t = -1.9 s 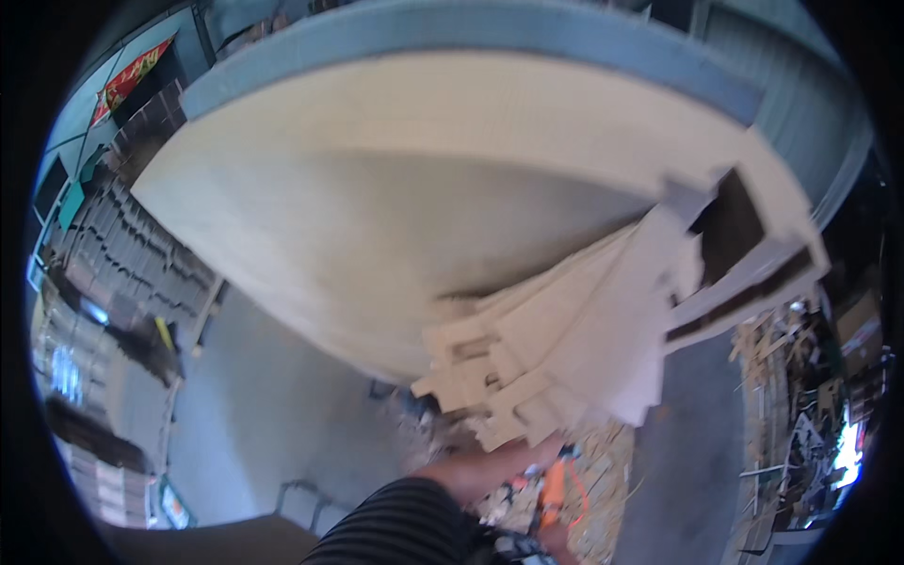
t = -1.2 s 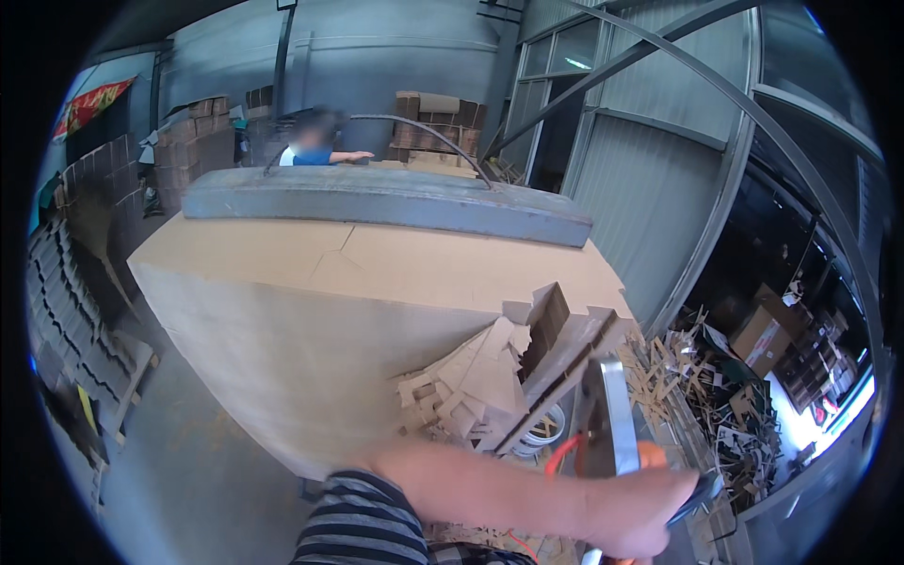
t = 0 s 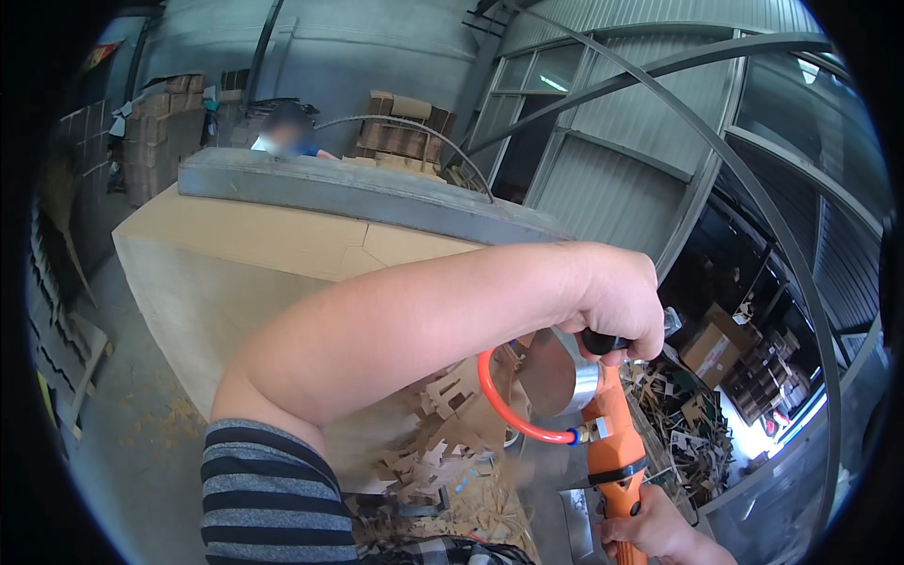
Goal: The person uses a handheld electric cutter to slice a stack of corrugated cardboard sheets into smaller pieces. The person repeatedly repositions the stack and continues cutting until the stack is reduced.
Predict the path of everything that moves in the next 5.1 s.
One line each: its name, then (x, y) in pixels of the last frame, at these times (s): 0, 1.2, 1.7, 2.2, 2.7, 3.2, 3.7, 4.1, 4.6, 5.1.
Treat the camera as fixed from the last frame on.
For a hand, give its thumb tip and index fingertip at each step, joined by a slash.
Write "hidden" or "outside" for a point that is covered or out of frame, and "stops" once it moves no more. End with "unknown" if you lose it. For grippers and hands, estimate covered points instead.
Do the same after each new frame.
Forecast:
orange handheld cardboard cutter: (599, 403) (593, 407) (579, 415) (573, 409) (569, 425) (551, 438) (529, 449) (503, 464) (474, 477) (465, 505)
left hand: (634, 357)/(632, 348) (639, 367)/(638, 359) (616, 381)/(616, 374) (616, 369)/(616, 365) (601, 381)/(602, 377) (567, 398)/(581, 392) (541, 430)/(555, 415) (516, 453)/(531, 435) (490, 477)/(506, 456) (480, 512)/(498, 496)

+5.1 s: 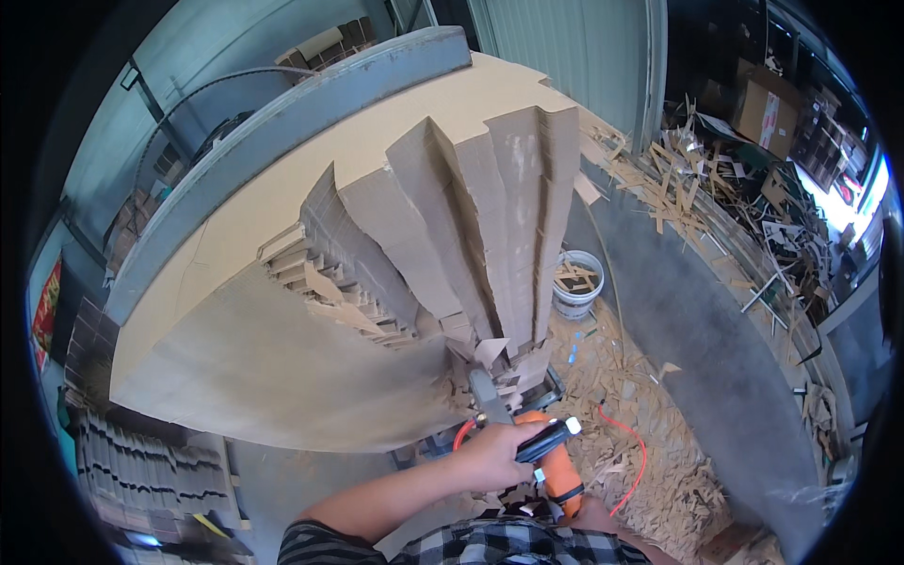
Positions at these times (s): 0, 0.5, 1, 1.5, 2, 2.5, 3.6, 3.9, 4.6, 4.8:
orange handheld cardboard cutter: (534, 438) (508, 412) (499, 403) (501, 405) (503, 405) (506, 409) (508, 416) (511, 412) (517, 409) (543, 434)
left hand: (528, 469)/(552, 435) (496, 467)/(523, 413) (485, 444)/(510, 393) (484, 437)/(508, 390) (492, 436)/(513, 388) (495, 433)/(508, 396) (495, 429)/(504, 407) (493, 426)/(502, 403) (511, 411)/(507, 402) (536, 432)/(526, 425)
right hand: (556, 519)/(570, 508) (549, 499)/(565, 480) (537, 501)/(552, 483) (541, 495)/(552, 480) (543, 491)/(550, 481) (538, 489)/(545, 480) (538, 478)/(547, 470) (540, 470)/(549, 465) (552, 463)/(558, 458) (579, 481)/(586, 471)

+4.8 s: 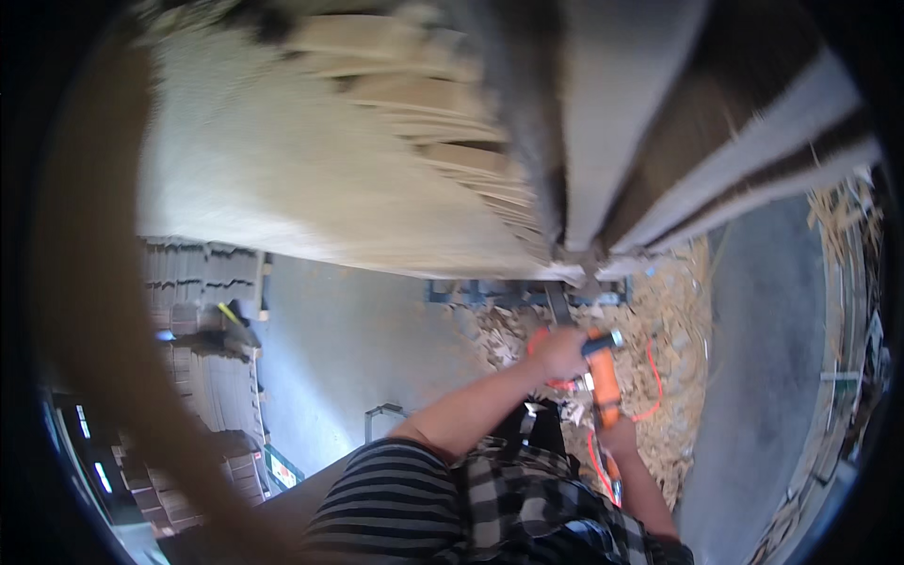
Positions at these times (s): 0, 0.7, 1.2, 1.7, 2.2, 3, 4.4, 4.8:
orange handheld cardboard cutter: (597, 360) (556, 409) (569, 395) (674, 386) (801, 339) hidden (759, 56) (716, 112)
left hand: (597, 364)/(590, 346) (524, 418)/(528, 408) (533, 418)/(533, 407) (676, 420)/(678, 402) (808, 406)/(823, 383) unknown
right hand: (597, 428)/(609, 420) (561, 481)/(567, 474) (601, 465)/(600, 455) (676, 446)/(683, 436) (764, 391)/(767, 386) (810, 117)/(809, 106) (744, 132)/(740, 125) (720, 171)/(714, 161)

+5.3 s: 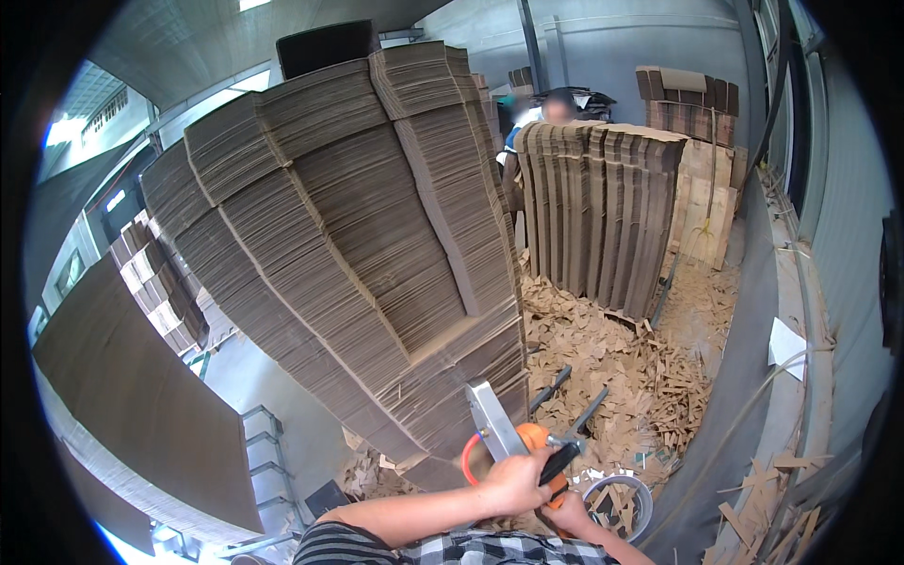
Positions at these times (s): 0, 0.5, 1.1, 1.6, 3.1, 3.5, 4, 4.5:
orange handheld cardboard cutter: (523, 445) (514, 402) (528, 463) (512, 440) (518, 480) (522, 488) (528, 493) (531, 495)
left hand: (553, 486)/(560, 452) (552, 455)/(553, 411) (553, 496)/(553, 473) (549, 481)/(545, 454) (547, 498)/(541, 484) (547, 504)/(542, 491) (540, 506)/(534, 496) (533, 501)/(530, 492)
right hand: (539, 503)/(548, 499) (527, 472)/(532, 463) (541, 520)/(547, 517) (534, 496)/(538, 492) (542, 522)/(547, 519) (543, 521)/(545, 516) (551, 529)/(553, 527) (545, 537)/(549, 536)

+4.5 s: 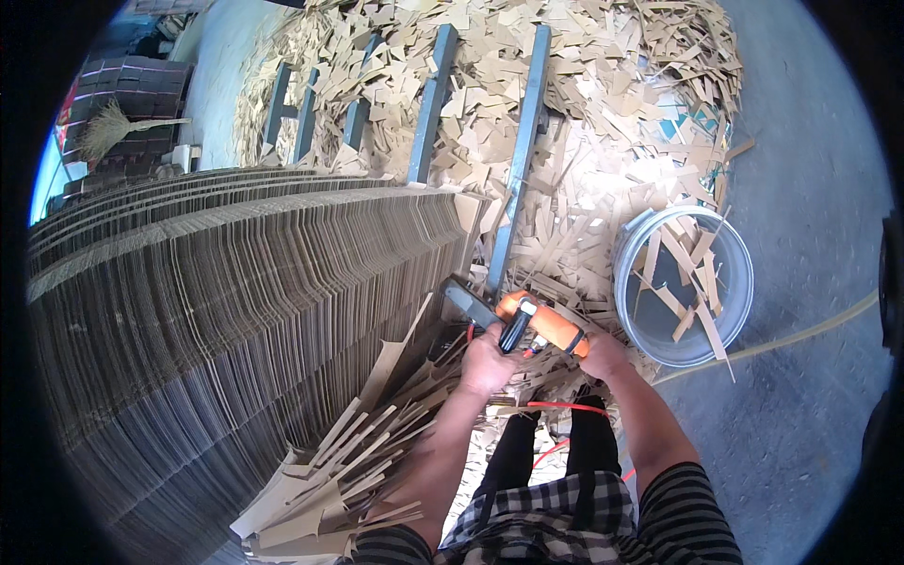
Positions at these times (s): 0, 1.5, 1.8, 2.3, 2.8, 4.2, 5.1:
orange handheld cardboard cutter: (518, 311) outside outside outside (444, 503) (476, 449) (489, 425)
left hand: (521, 352)/(509, 329) outside outside outside outside (488, 528)/(467, 506) (494, 488)/(484, 467)
right hand: (582, 359)/(587, 347) (584, 563)/(593, 553) outside outside (539, 518)/(548, 505) (559, 456)/(569, 449) (563, 435)/(572, 427)

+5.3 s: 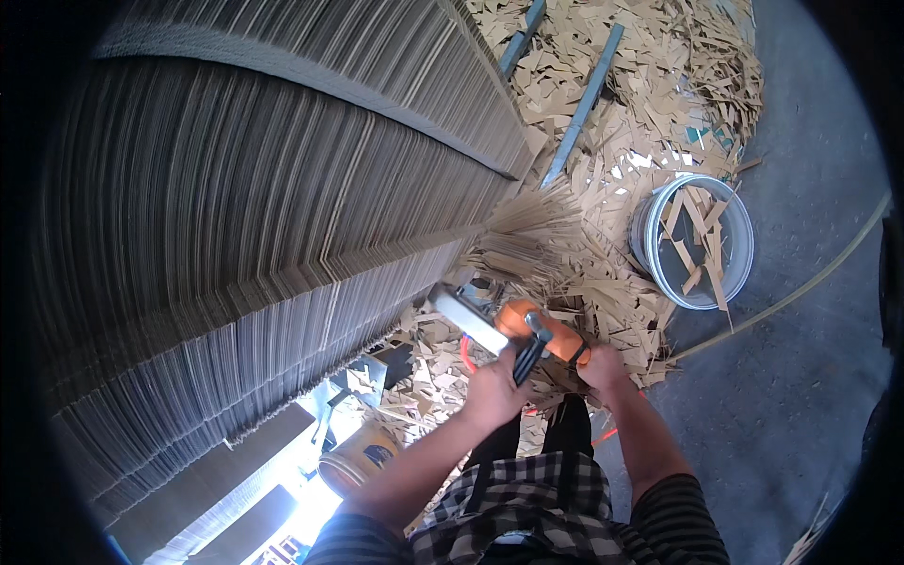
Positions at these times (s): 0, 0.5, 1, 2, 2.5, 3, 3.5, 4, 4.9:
orange handheld cardboard cutter: (514, 325) (516, 304) (521, 310) (512, 405) (433, 461) (409, 489) (397, 485) (344, 458) (289, 430)
dark rectangular step stool: (360, 377) (360, 377) (360, 377) (360, 377) (360, 377) (360, 377) (360, 377) (360, 377) (379, 358)
left hand: (526, 381)/(516, 352) (515, 340)/(508, 323) (524, 347)/(516, 330) (510, 462)/(497, 439) (395, 542)/(389, 514) (365, 556)/(367, 535) (355, 550)/(353, 533) (308, 500)/(310, 483) (283, 456)/(285, 451)
right hand: (579, 358)/(586, 353) (575, 349)/(580, 347) (576, 354)/(583, 350) (566, 459)/(577, 448) (508, 490)/(526, 471) (456, 496)/(470, 472) (456, 492)/(462, 463) (399, 481)/(406, 451) (362, 343)/(380, 334)

